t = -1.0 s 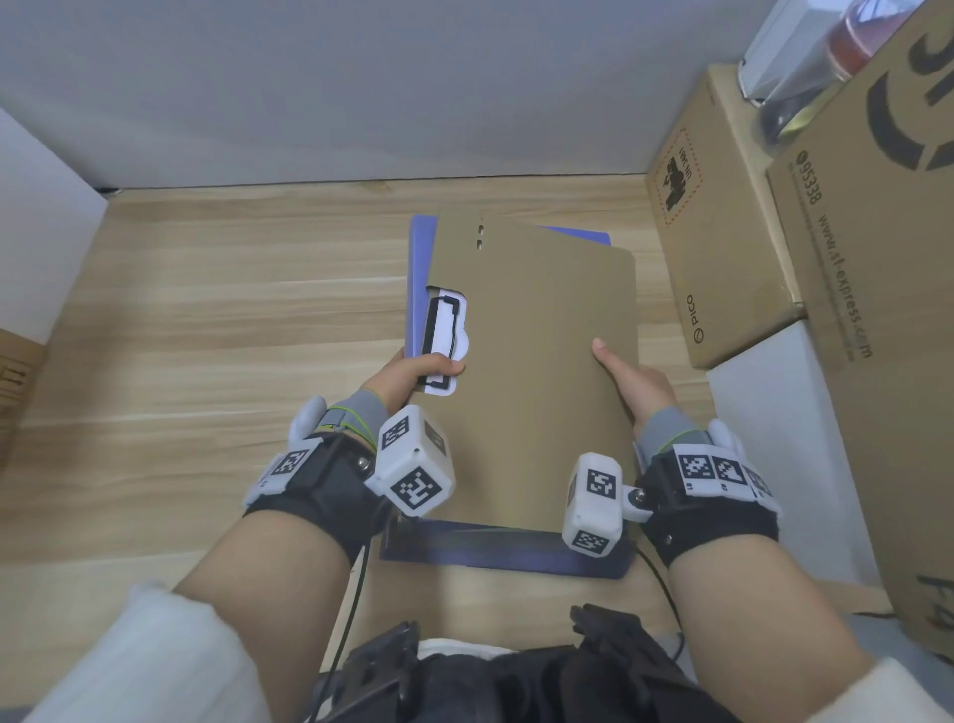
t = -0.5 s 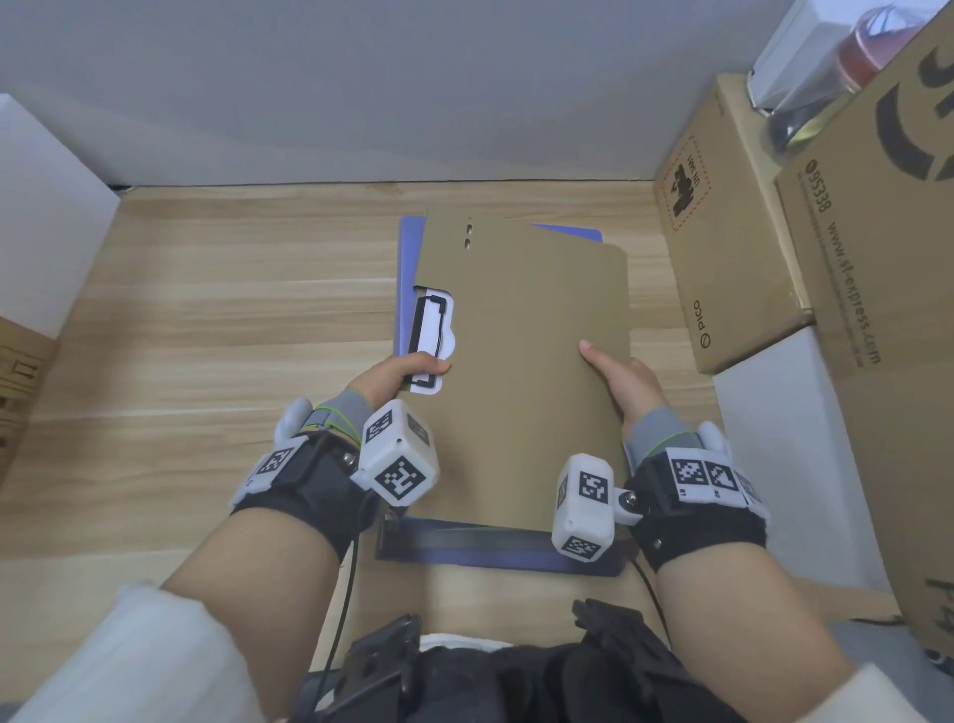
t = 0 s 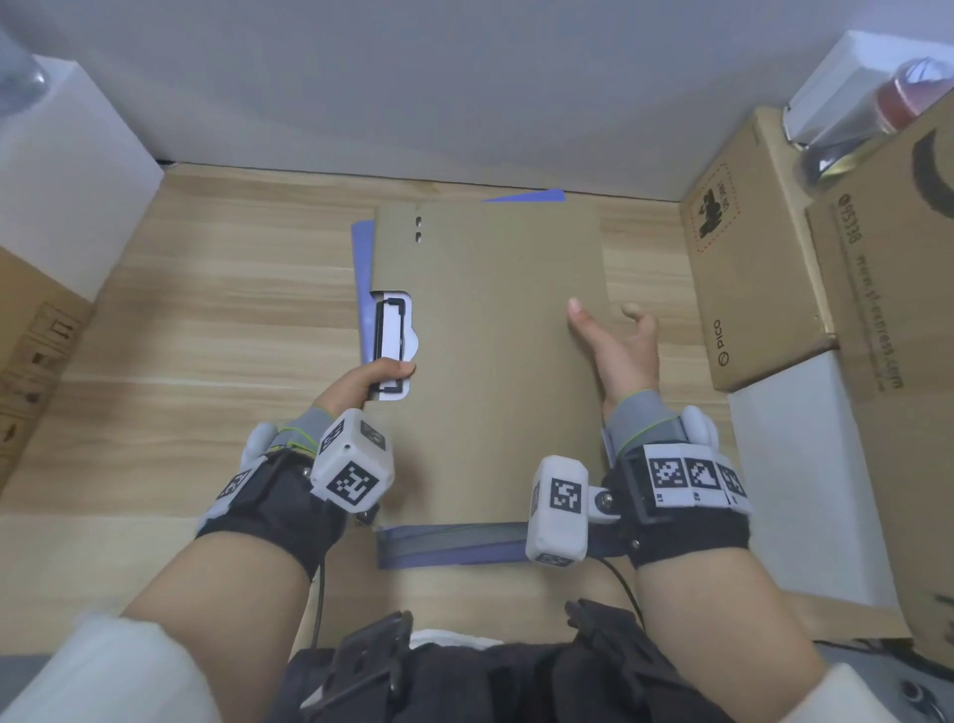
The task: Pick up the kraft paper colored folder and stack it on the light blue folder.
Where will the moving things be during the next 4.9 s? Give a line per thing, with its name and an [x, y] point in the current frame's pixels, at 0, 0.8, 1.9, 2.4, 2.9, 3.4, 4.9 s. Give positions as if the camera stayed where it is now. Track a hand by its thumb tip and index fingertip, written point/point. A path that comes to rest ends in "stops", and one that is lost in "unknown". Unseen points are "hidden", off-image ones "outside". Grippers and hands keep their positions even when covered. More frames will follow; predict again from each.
stack of folders with kraft paper cover: [489, 365] [527, 206] [484, 286] [523, 280] [529, 282] [546, 253] [610, 267]
left hand: [414, 372]/[413, 379] [392, 312]/[372, 220] [368, 333]/[387, 234] [403, 304]/[402, 202] [411, 384]/[418, 321] [425, 348]/[426, 267] [532, 303]/[528, 286]
right hand: [568, 301]/[604, 309] [594, 272]/[636, 250] [584, 287]/[644, 224] [638, 269]/[688, 214] [576, 353]/[618, 291] [583, 337]/[631, 280] [655, 290]/[671, 273]

